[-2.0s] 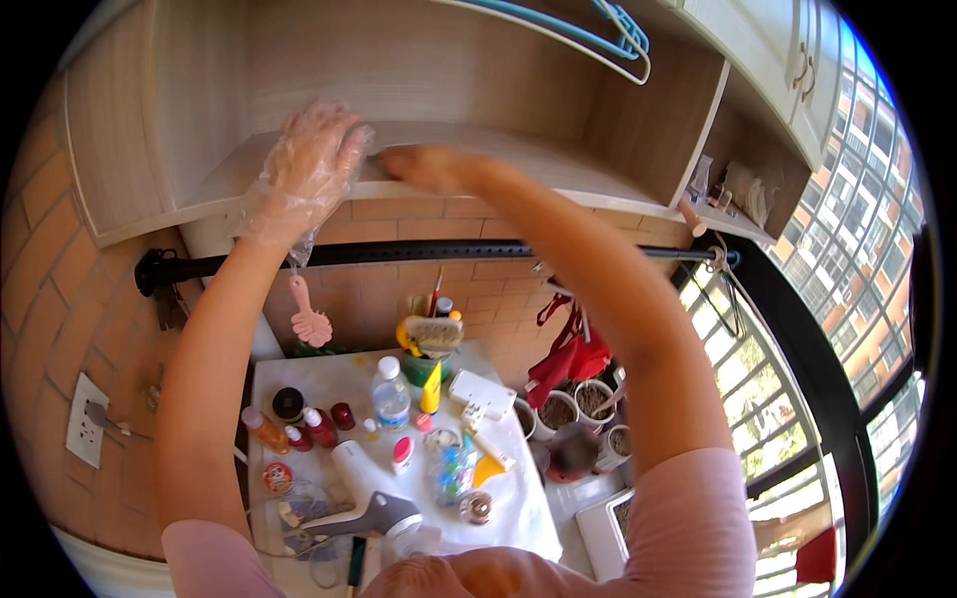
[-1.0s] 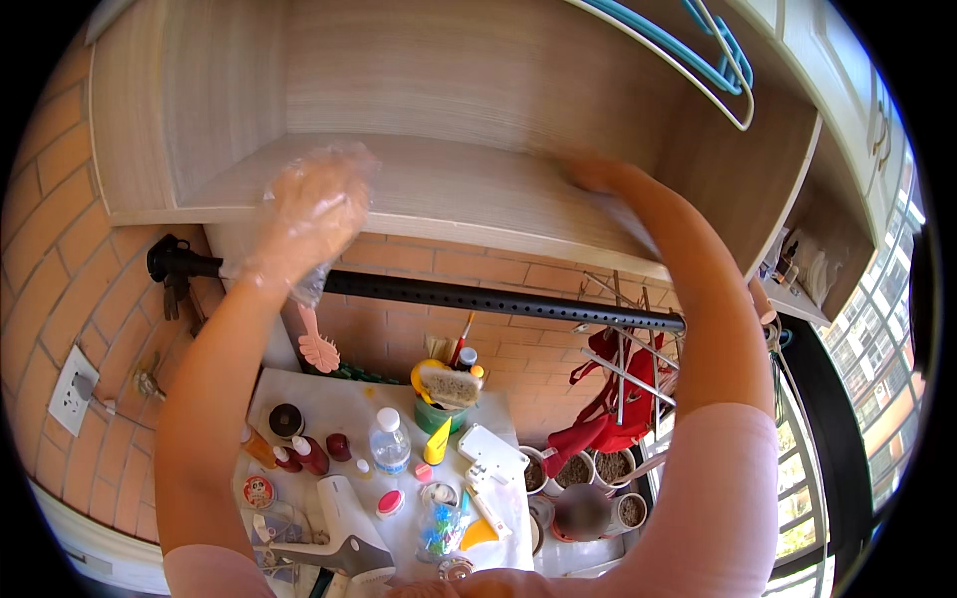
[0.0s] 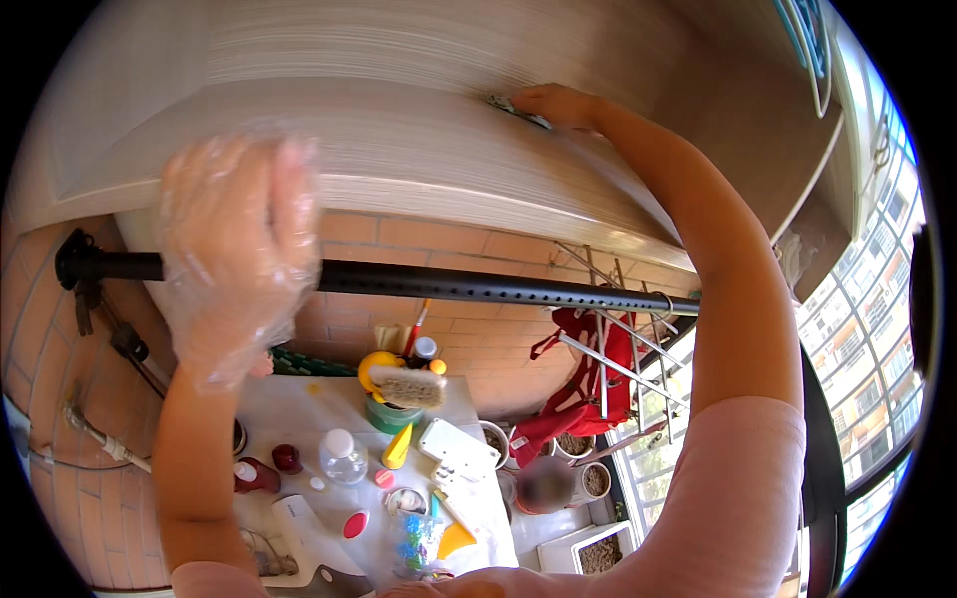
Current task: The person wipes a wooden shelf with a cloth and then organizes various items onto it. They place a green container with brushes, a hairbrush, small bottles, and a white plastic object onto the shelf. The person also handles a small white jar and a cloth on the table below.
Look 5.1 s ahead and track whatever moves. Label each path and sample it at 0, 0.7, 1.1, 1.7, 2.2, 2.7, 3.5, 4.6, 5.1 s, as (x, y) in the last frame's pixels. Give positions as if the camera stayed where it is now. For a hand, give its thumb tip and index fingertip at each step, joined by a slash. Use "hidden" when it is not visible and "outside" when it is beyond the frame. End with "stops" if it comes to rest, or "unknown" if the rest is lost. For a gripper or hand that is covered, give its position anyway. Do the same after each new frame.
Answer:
small gray-green cleaning rag: (520, 111) (640, 165) (611, 147) (668, 190) (709, 242) (721, 258) (624, 177) (617, 145) (644, 173)
left hand: (282, 151)/(295, 148) (268, 157)/(287, 141) (255, 163)/(274, 145) (274, 156)/(294, 144) (298, 145)/(296, 146) (311, 135)/(299, 150) (306, 141)/(296, 150) (270, 164)/(288, 148) (286, 156)/(301, 146)
right hand: (510, 103)/(510, 104) (617, 150)/(623, 153) (612, 149)/(613, 151) (656, 172)/(657, 177) (689, 217)/(696, 225) (726, 263)/(721, 259) (634, 163)/(622, 145) (625, 144)/(616, 137) (663, 181)/(647, 174)

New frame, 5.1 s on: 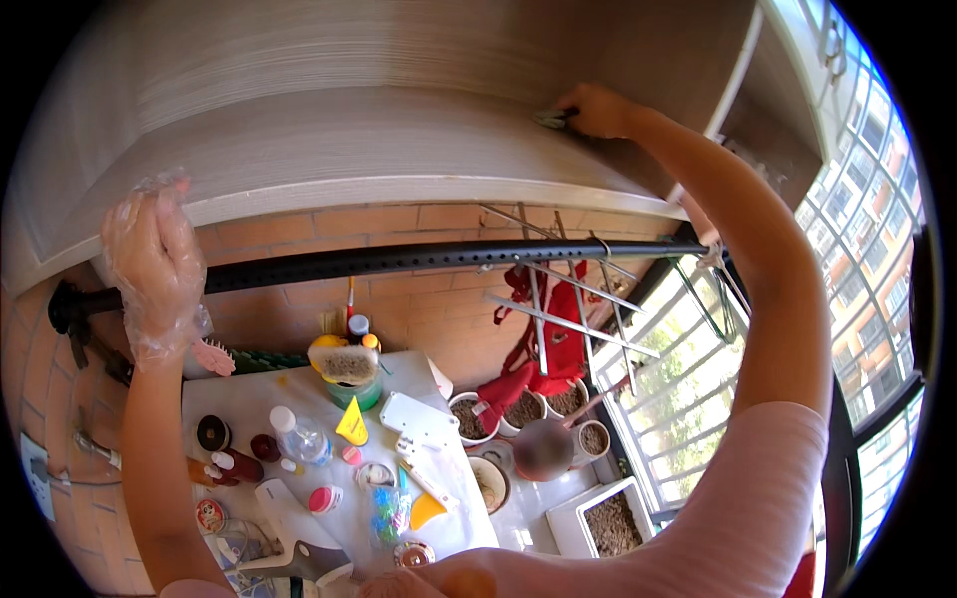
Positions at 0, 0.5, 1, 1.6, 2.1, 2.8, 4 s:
small gray-green cleaning rag: (553, 118) (578, 149) (516, 113) (588, 144) (523, 150) (69, 227) (582, 269)
left hand: (168, 197)/(181, 185) (170, 195)/(180, 184) (171, 198)/(184, 185) (92, 449)/(99, 412) outside outside outside
right hand: (575, 122)/(558, 118) (590, 138)/(569, 127) (536, 116)/(517, 108) (613, 149)/(604, 146) (536, 150)/(537, 148) (77, 224)/(70, 225) (613, 284)/(601, 257)

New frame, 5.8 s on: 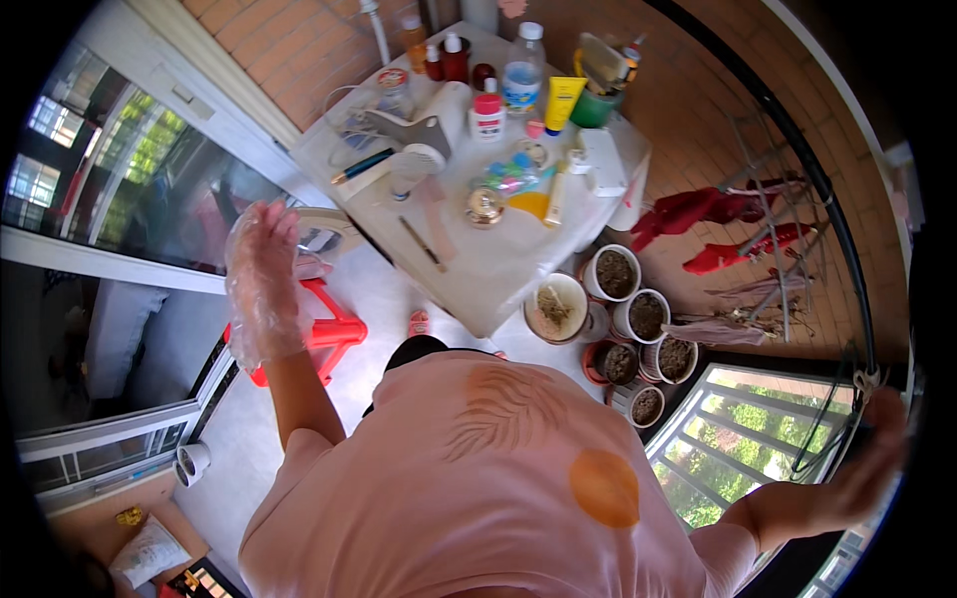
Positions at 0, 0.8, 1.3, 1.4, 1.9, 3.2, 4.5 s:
gray striped towel with orange patch: hidden (233, 328) (246, 335) (249, 332) (255, 333) (388, 219) outside
left hand: (247, 219)/(263, 204) (247, 367)/(251, 366) (265, 350)/(265, 332) (269, 349)/(271, 327) (260, 339)/(266, 331) (362, 132)/(397, 112) outside
right hand: (831, 406)/(828, 373) (387, 336)/(379, 321) (336, 380)/(342, 367) (311, 384)/(320, 373) (267, 366)/(273, 353) (472, 240)/(437, 200) outside

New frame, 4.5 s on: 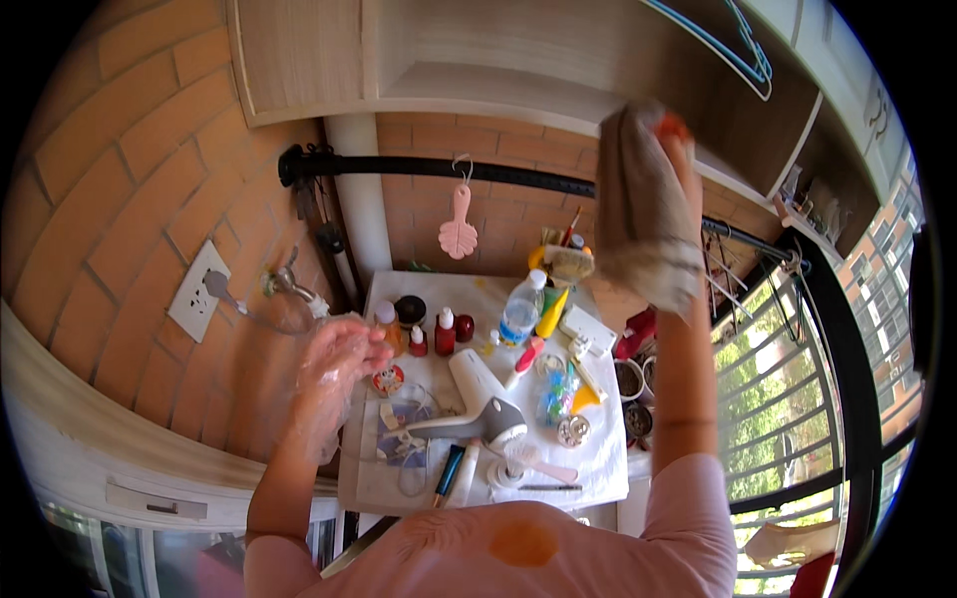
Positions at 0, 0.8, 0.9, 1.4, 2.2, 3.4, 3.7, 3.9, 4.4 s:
gray striped towel with orange patch: (643, 209) (498, 81) (500, 98) (521, 62) (490, 90) (475, 83) (486, 68) (487, 69) (499, 66)
left hand: (364, 337)/(367, 327) (346, 328)/(351, 327) (350, 331)/(354, 328) (349, 340)/(355, 341) (342, 361)/(348, 361) (376, 344)/(382, 345) (381, 348)/(387, 349) (370, 354)/(375, 355) (374, 359)/(378, 359)
right hand: (652, 137)/(645, 121) (467, 55)/(450, 41) (456, 70)/(433, 62) (514, 15)/(503, 4) (464, 92)/(460, 71) (422, 78)/(426, 75) (434, 62)/(439, 55) (429, 60)/(431, 56) (439, 49)/(443, 48)

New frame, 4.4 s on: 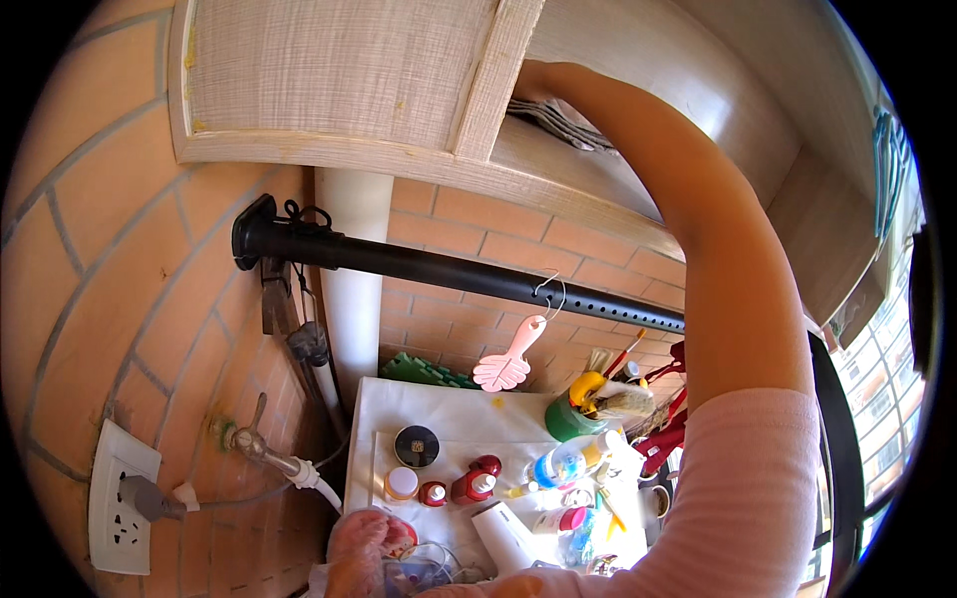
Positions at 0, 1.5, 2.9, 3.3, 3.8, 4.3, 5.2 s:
gray striped towel with orange patch: (559, 123) (694, 206) (790, 295) (796, 336) (699, 245) (632, 200) (677, 188)
left hand: (378, 521)/(380, 517) (663, 222)/(671, 195) (617, 208)/(613, 184) (550, 115)/(548, 67) (613, 40)/(639, 21) (554, 35)/(600, 6) (575, 27)/(593, 20)
right hand: (492, 82)/(491, 82) (683, 178)/(675, 178) (791, 279)/(786, 274) (794, 285)/(792, 276) (660, 189)/(658, 179) (611, 177)/(593, 154) (616, 146)/(623, 148)

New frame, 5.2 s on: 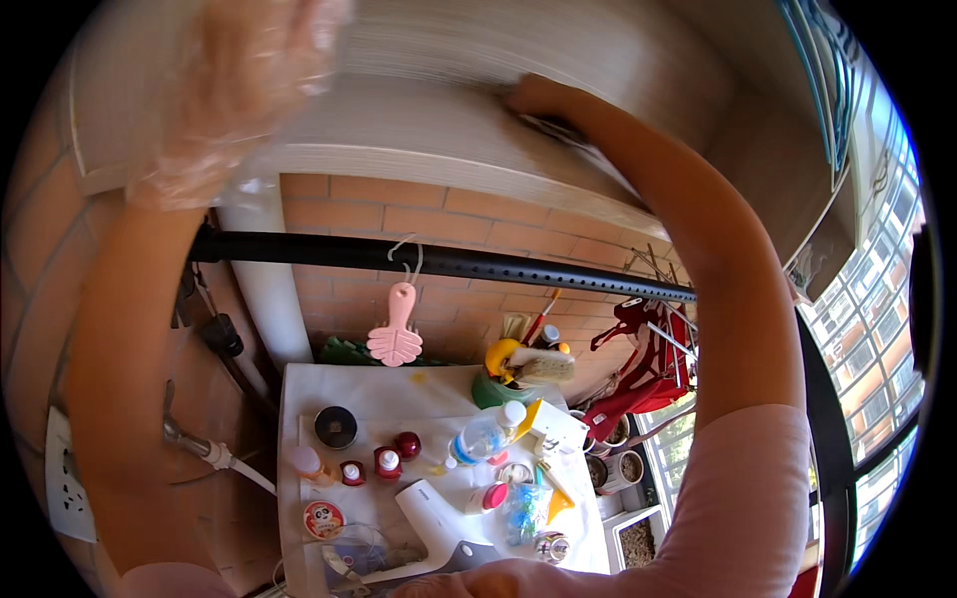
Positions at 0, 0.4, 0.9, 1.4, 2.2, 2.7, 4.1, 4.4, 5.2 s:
gray striped towel with orange patch: (561, 132) (410, 95) (623, 153) (563, 130) (687, 203) (738, 252) (584, 555) (596, 570) (596, 570)
left hand: (264, 5)/outside (271, 16)/outside (260, 4)/outside (289, 2)/outside outside unknown
right hand: (485, 99)/(497, 100) (368, 87)/(370, 64) (588, 136)/(586, 115) (521, 113)/(535, 92) (663, 195)/(657, 180) (722, 292)/(722, 278) (599, 539)/(594, 533) (642, 504)/(643, 496) (593, 199)/(596, 180)

